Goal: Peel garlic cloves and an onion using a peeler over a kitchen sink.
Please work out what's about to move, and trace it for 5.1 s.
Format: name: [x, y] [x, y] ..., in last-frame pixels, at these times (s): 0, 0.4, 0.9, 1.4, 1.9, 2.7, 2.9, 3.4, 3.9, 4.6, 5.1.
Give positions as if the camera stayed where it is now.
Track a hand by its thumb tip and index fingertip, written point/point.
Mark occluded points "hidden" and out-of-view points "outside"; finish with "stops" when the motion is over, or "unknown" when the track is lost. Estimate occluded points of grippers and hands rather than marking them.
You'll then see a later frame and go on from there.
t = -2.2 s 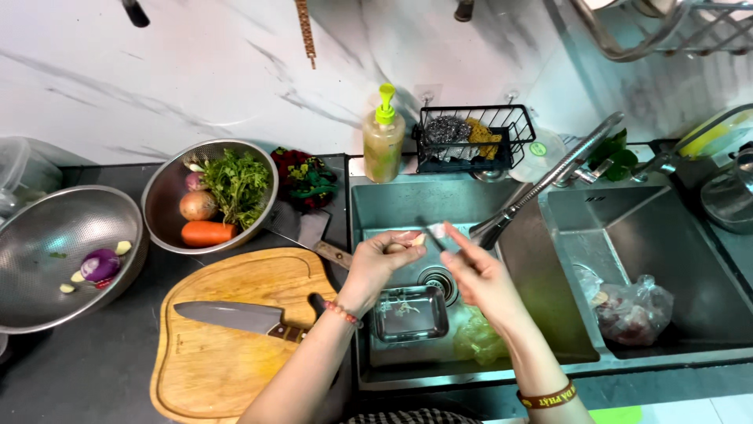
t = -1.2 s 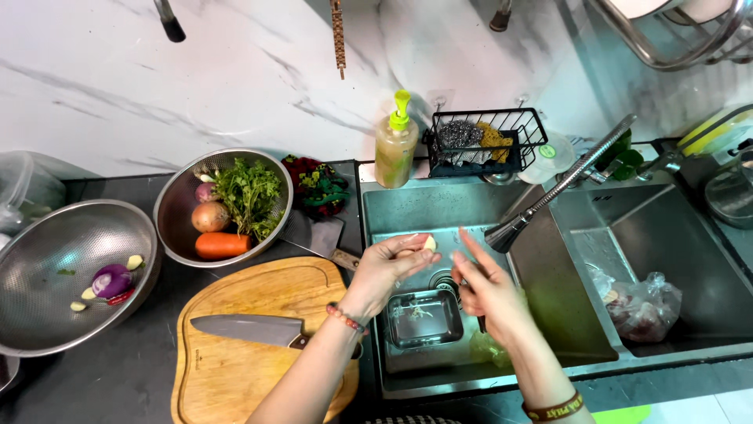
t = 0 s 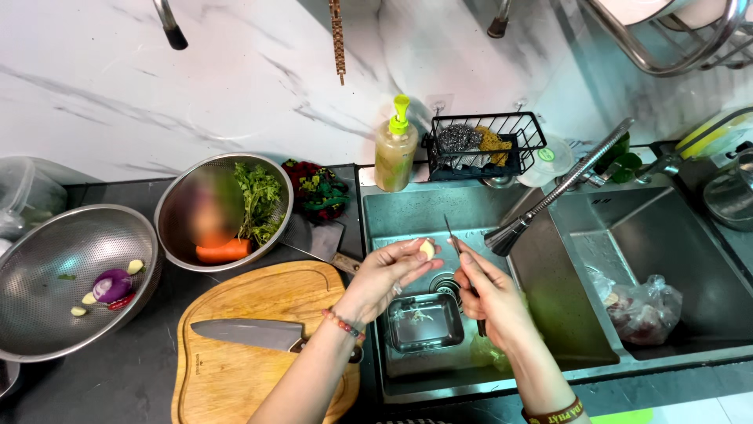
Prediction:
slim dark peeler knife: [464, 269] [451, 267] [442, 270] [465, 293] [462, 281] [461, 278] [455, 281] [454, 281] [464, 278] [462, 265] [466, 273]
garlic clove: [427, 249] [429, 250] [431, 251] [438, 254] [439, 256] [443, 253] [439, 249] [437, 254] [448, 253] [441, 257] [447, 254]
left hand: [430, 258]/[431, 240] [425, 252]/[433, 245] [424, 254]/[428, 252] [430, 254]/[438, 251] [431, 254]/[439, 254] [435, 254]/[438, 241] [434, 252]/[433, 237] [433, 253]/[431, 239] [446, 260]/[442, 248] [447, 263]/[446, 255] [449, 261]/[447, 255]
right hand: [463, 256]/[453, 238] [448, 275]/[438, 244] [442, 282]/[434, 252] [454, 277]/[442, 248] [462, 272]/[444, 259] [462, 267]/[444, 253] [454, 267]/[444, 243] [454, 266]/[440, 246] [464, 267]/[451, 247] [462, 276]/[456, 251] [466, 271]/[459, 245]

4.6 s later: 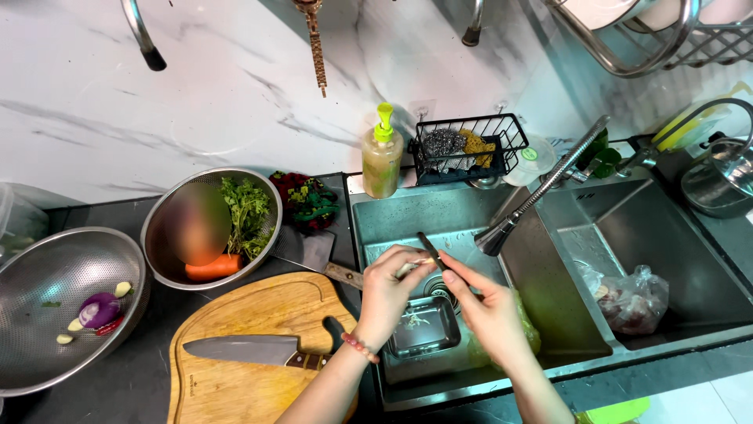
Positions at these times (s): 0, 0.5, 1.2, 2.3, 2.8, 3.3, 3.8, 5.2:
slim dark peeler knife: [447, 269] [451, 276] [455, 281] [444, 270] [462, 281] [472, 284] [483, 285] [481, 289]
garlic clove: [426, 261] [431, 258] [427, 253] [430, 254] [433, 252] [438, 256] [425, 256] [411, 274]
garlic clove: hidden [405, 268] [399, 264] hidden [423, 280] [427, 282] [419, 284] [402, 304]
left hand: [432, 267]/[430, 259] [434, 265]/[431, 259] [429, 263]/[425, 253] [427, 258]/[433, 249] [428, 261]/[438, 257] [432, 264]/[445, 257] [421, 254]/[440, 252] [408, 264]/[427, 272]
right hand: [447, 279]/[441, 255] [451, 274]/[443, 249] [454, 274]/[439, 251] [443, 276]/[438, 248] [460, 278]/[454, 246] [468, 269]/[462, 242] [460, 275]/[455, 281] [449, 286]/[447, 310]

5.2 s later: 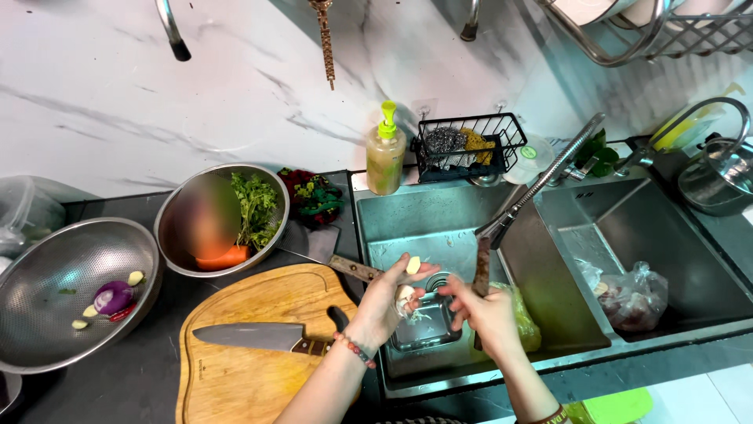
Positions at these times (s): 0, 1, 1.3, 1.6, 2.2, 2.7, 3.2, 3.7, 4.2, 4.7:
slim dark peeler knife: [481, 280] [430, 284] [372, 280] [332, 284] [350, 289] [408, 283] [441, 275] [472, 259] [419, 278] [419, 289]
garlic clove: [413, 265] [335, 262] [145, 285] [143, 290] [137, 302] stops
garlic clove: [405, 293] hidden hidden hidden [308, 314] [358, 297] [386, 278] stops
left hand: [410, 254]/[429, 264] [331, 268]/[334, 270] [147, 290]/[140, 280] [143, 280]/[140, 272] [295, 265]/[340, 283] [356, 290]/[364, 264] [376, 273]/[392, 266] [408, 295]/[411, 276] [390, 273]/[394, 268] [400, 278]/[394, 251]
right hand: [450, 277]/[448, 301] [414, 295]/[427, 259] [356, 294]/[363, 269] [312, 296]/[318, 274] [317, 293]/[320, 285] [379, 284]/[390, 278] [409, 284]/[413, 279] [440, 258]/[441, 254] [424, 283]/[407, 303] [416, 280]/[404, 252]

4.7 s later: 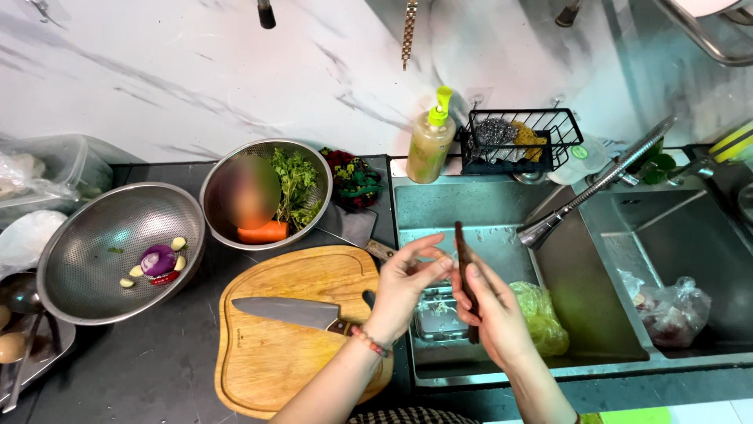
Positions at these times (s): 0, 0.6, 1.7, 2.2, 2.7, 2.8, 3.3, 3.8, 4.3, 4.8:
slim dark peeler knife: [467, 278] [455, 269] [455, 259] [505, 263] [485, 277] [479, 279] [474, 278] [495, 264] [460, 260] [477, 274]
garlic clove: [436, 265] [432, 260] [448, 259] [438, 245] [453, 249] [452, 250] [456, 250] [447, 244] [441, 247] [450, 247]
left hand: [448, 266]/[443, 238] [439, 262]/[446, 239] [450, 267]/[446, 255] [439, 254]/[445, 232] [452, 258]/[451, 244] [452, 259]/[450, 244] [447, 258]/[448, 237] [441, 254]/[439, 227] [441, 252]/[443, 237] [445, 256]/[444, 239]
right hand: [466, 269]/[453, 240] [448, 281]/[449, 247] [453, 270]/[452, 250] [500, 249]/[487, 238] [468, 267]/[459, 242] [470, 268]/[458, 244] [470, 268]/[454, 248] [493, 251]/[486, 231] [456, 269]/[457, 232] [466, 258]/[462, 234]

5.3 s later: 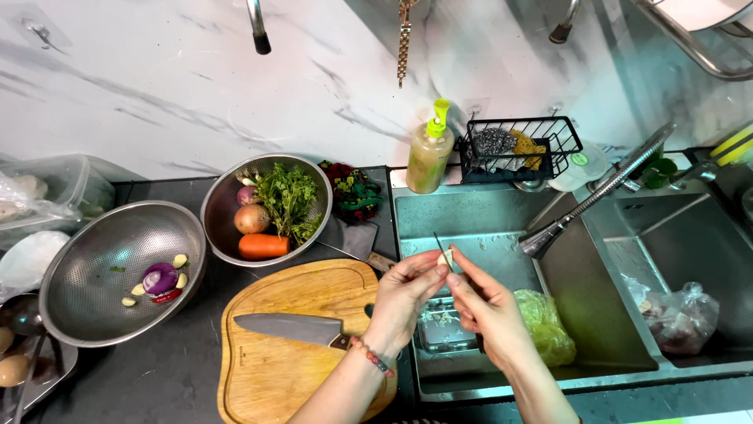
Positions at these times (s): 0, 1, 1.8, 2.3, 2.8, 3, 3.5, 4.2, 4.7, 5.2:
slim dark peeler knife: [458, 283] [468, 281] [467, 282] [474, 281] [481, 282] [485, 277] [493, 273] [475, 286] [486, 288] [478, 287]
right hand: [449, 281]/[451, 247] [464, 276]/[459, 252] [465, 278]/[459, 252] [469, 275]/[463, 241] [477, 276]/[467, 252] [482, 272]/[472, 247] [490, 267]/[487, 239] [470, 279]/[465, 249] [482, 276]/[476, 247] [468, 291]/[461, 257]

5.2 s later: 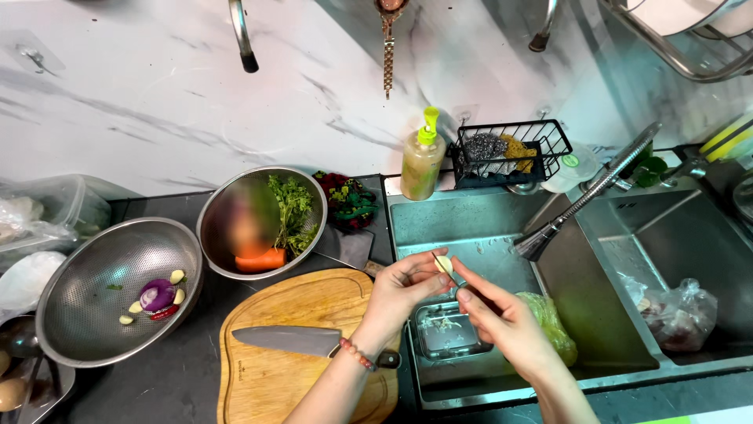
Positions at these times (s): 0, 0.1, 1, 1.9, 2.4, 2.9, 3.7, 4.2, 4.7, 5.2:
slim dark peeler knife: [473, 292] [476, 291] [464, 283] [464, 281] [460, 281] [474, 292] [471, 262] [472, 256] hidden hidden
garlic clove: [444, 264] [446, 267] [446, 265] [444, 266] [441, 266] [439, 263] [246, 273] [150, 294] [175, 297] [175, 297]
left hand: [445, 281]/[444, 252] [446, 284]/[448, 254] [448, 280]/[443, 256] [447, 275]/[441, 263] [443, 272]/[439, 264] [446, 273]/[434, 269] [249, 282]/[240, 280] [136, 296]/[130, 286] [236, 233]/[237, 220] [253, 208]/[249, 214]
right hand: [462, 297]/[455, 262] [470, 293]/[460, 263] [456, 289]/[452, 255] [456, 286]/[447, 257] [452, 288]/[446, 258] [470, 280]/[460, 256] [451, 249]/[454, 259] [450, 260]/[452, 264] [439, 277]/[453, 254] [442, 284]/[453, 272]

